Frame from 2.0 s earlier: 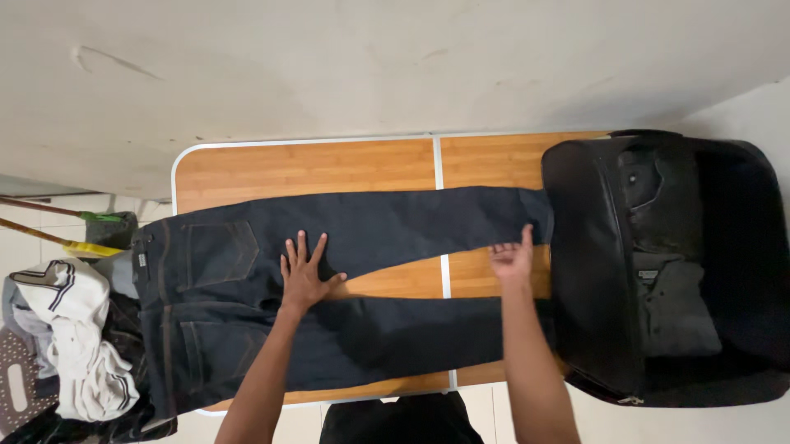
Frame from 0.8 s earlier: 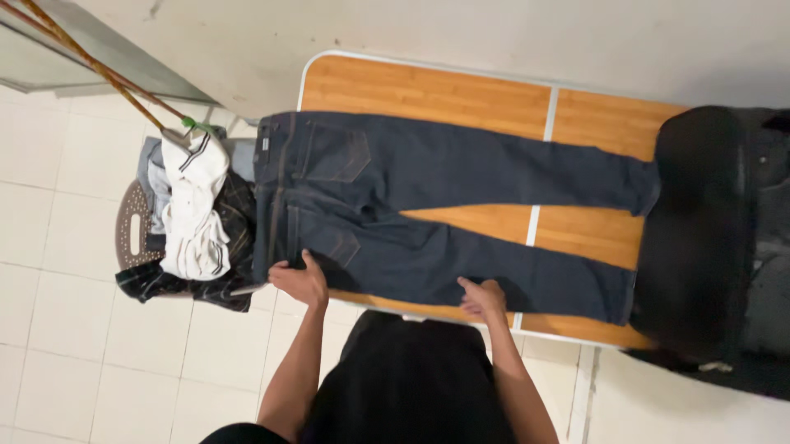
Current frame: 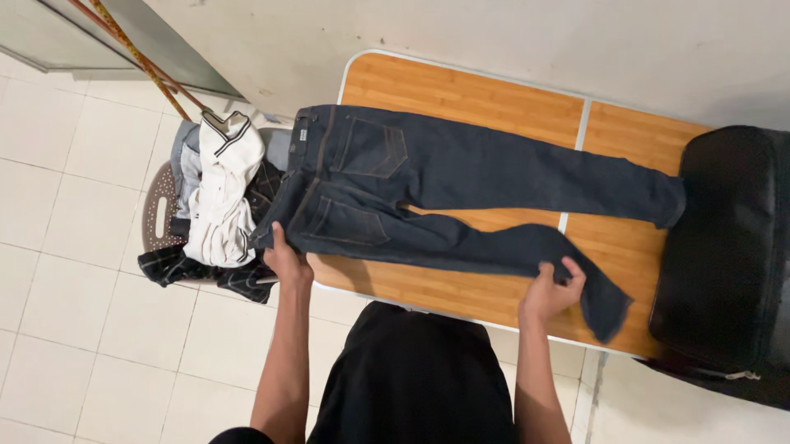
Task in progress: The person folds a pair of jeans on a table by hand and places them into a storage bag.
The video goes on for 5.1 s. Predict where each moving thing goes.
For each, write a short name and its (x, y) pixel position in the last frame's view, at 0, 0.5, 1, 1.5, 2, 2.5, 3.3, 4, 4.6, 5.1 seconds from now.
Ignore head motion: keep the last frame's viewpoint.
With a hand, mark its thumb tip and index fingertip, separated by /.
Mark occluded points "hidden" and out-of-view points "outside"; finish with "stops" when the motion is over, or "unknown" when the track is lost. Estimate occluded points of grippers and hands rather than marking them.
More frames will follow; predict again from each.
dark blue jeans: (434, 191) (443, 172) (443, 169) (430, 168) (441, 172) (445, 175) (446, 181) (448, 182) (430, 188) (426, 175)
left hand: (277, 226)/(274, 219) (272, 133)/(275, 135) (321, 145)/(309, 146) (393, 200)/(358, 192) (378, 195)/(351, 187) (377, 203)/(354, 193) (366, 216)/(355, 201) (369, 222)/(356, 206) (340, 208)/(327, 211) (458, 198)/(457, 172)
right hand: (543, 264)/(565, 259) (558, 183)/(577, 177) (517, 163)/(543, 144) (531, 199)/(580, 187) (588, 228)/(599, 220) (609, 226)/(642, 231) (621, 224)/(611, 231) (491, 208)/(489, 210) (482, 211)/(473, 233) (468, 204)/(477, 184)

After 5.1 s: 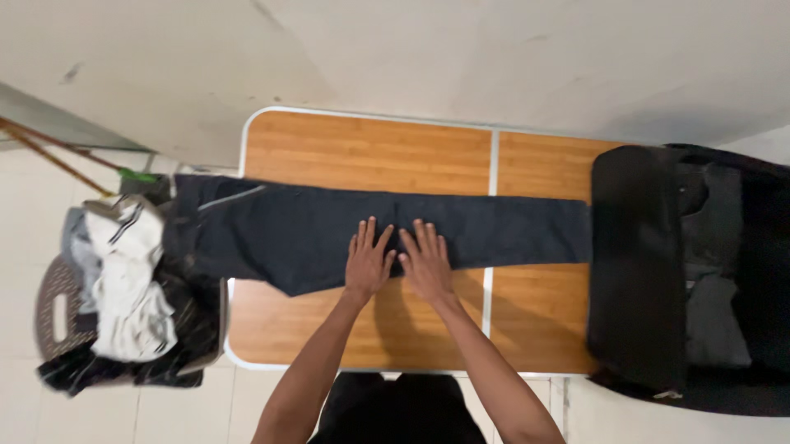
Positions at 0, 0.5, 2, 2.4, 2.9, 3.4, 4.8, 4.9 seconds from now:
dark blue jeans: (358, 232) (371, 232) (382, 235) (405, 234) (396, 236) (388, 241) (368, 242) (371, 243)
left hand: (394, 250)/(389, 224) (406, 246)/(388, 215) (481, 272)/(487, 250) (515, 275)/(506, 242) (563, 221)/(569, 200) (583, 280)/(585, 251) (521, 242)/(515, 228) (523, 262)/(518, 241)
right hand: (406, 254)/(411, 232) (507, 231)/(516, 204) (578, 232)/(574, 239) (563, 231)/(566, 238) (576, 239)/(583, 244) (582, 273)/(584, 262) (569, 264)/(568, 276) (576, 264)/(575, 274)

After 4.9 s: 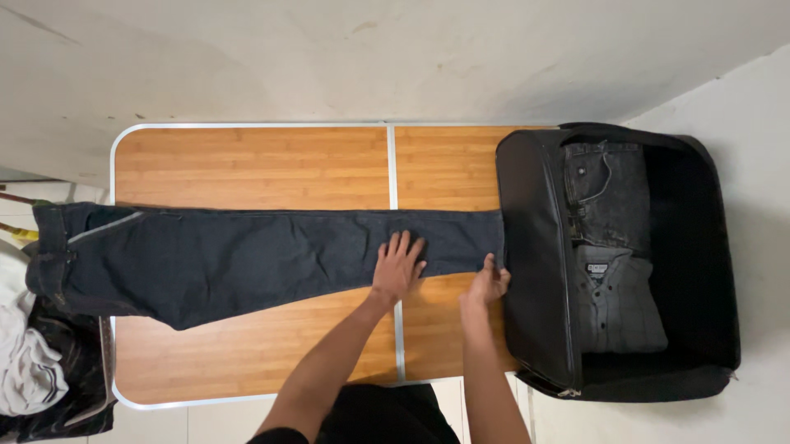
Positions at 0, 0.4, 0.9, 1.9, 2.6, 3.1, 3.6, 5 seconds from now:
dark blue jeans: (257, 259) (248, 253) (222, 254) (231, 255) (247, 259) (271, 265) (221, 271) (225, 263)
left hand: (424, 262)/(418, 239) (411, 227)/(410, 213) (355, 226)/(339, 218) (367, 247)/(359, 218) (379, 263)/(362, 236) (395, 261)/(388, 239) (278, 241)/(282, 231) (292, 262)/(272, 229)
right hand: (490, 255)/(490, 266) (436, 253)/(446, 254) (363, 270)/(364, 257) (394, 241)/(412, 213) (423, 253)/(433, 254) (425, 250)/(438, 250) (274, 292)/(271, 278) (315, 219)/(335, 224)

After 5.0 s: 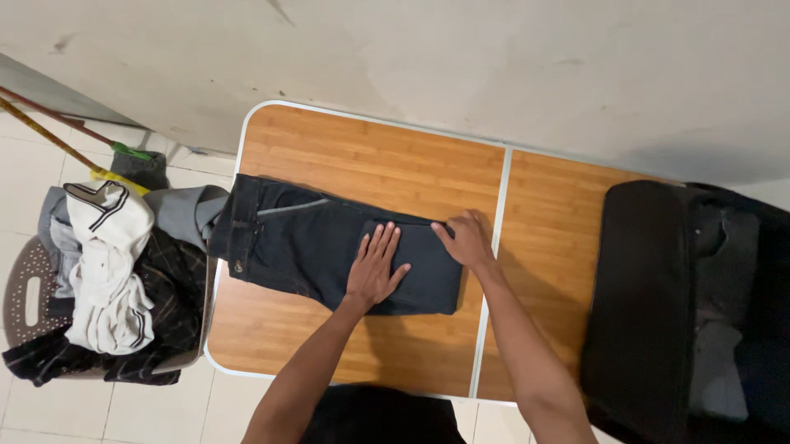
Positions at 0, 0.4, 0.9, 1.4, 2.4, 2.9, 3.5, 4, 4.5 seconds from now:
dark blue jeans: (339, 249) (342, 253) (342, 253) (342, 253) (451, 269) (418, 264) (395, 259) (387, 258) (385, 264)
left hand: (408, 263)/(394, 227) (410, 265)/(394, 229) (404, 262)/(392, 231) (387, 274)/(376, 244) (465, 289)/(463, 259) (436, 240)/(442, 241) (353, 240)/(339, 229) (336, 244)/(332, 239) (390, 266)/(385, 233)
right hand: (434, 226)/(448, 234) (425, 240)/(446, 220) (463, 261)/(486, 238) (423, 274)/(463, 250) (547, 282)/(555, 281) (460, 277)/(477, 270) (384, 279)/(389, 269) (396, 273)/(416, 248) (388, 267)/(394, 240)

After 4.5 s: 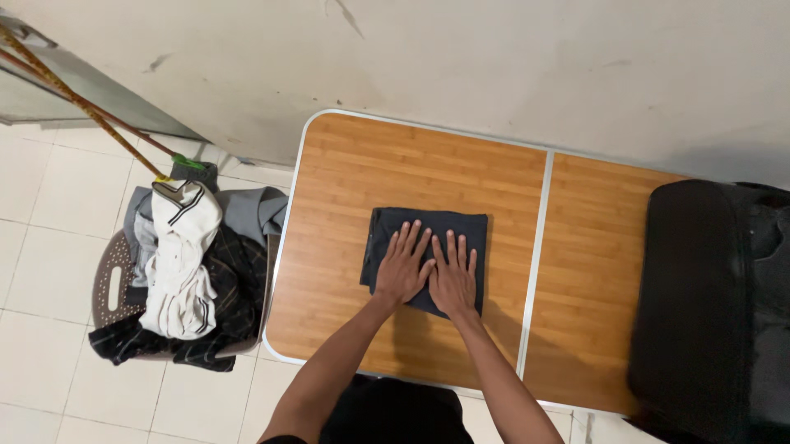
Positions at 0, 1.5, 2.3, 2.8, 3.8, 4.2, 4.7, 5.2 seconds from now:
dark blue jeans: (426, 259) (426, 259) (456, 261) (592, 256) (468, 270) (468, 270) (479, 287) (485, 309)
left hand: (435, 260)/(430, 228) (417, 260)/(413, 230) (475, 282)/(446, 249) (580, 259)/(567, 254) (467, 274)/(464, 244) (434, 265)/(423, 241) (437, 278)/(414, 271) (445, 298)/(422, 291)
right hand: (432, 262)/(438, 236) (455, 267)/(475, 243) (498, 287)/(508, 283) (575, 301)/(601, 274) (471, 277)/(478, 249) (486, 275)/(518, 258) (512, 296)/(517, 285) (519, 315)/(531, 313)

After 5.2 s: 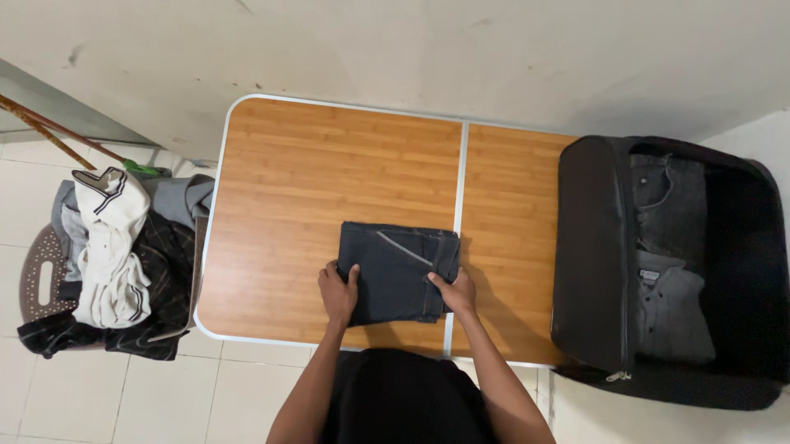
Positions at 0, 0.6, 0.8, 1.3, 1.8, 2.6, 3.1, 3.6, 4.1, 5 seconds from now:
dark blue jeans: (396, 273) (400, 285) (407, 289) (493, 254) (640, 224) (640, 213) stops
left hand: (356, 266)/(337, 263) (362, 273)/(342, 274) (364, 278)/(350, 281) (442, 233)/(427, 229) (586, 210)/(569, 204) (583, 199)/(567, 195) (588, 202)/(573, 193) (618, 203)/(607, 173) (632, 214)/(628, 183) (621, 212)/(615, 186)
right hand: (431, 276)/(444, 274) (433, 291)/(445, 289) (442, 293)/(453, 285) (539, 261)/(549, 252) (689, 236)/(700, 227) (686, 221)/(716, 202) (676, 209)/(701, 191) (667, 206)/(713, 189) (632, 212)/(659, 182) (634, 209)/(658, 184)

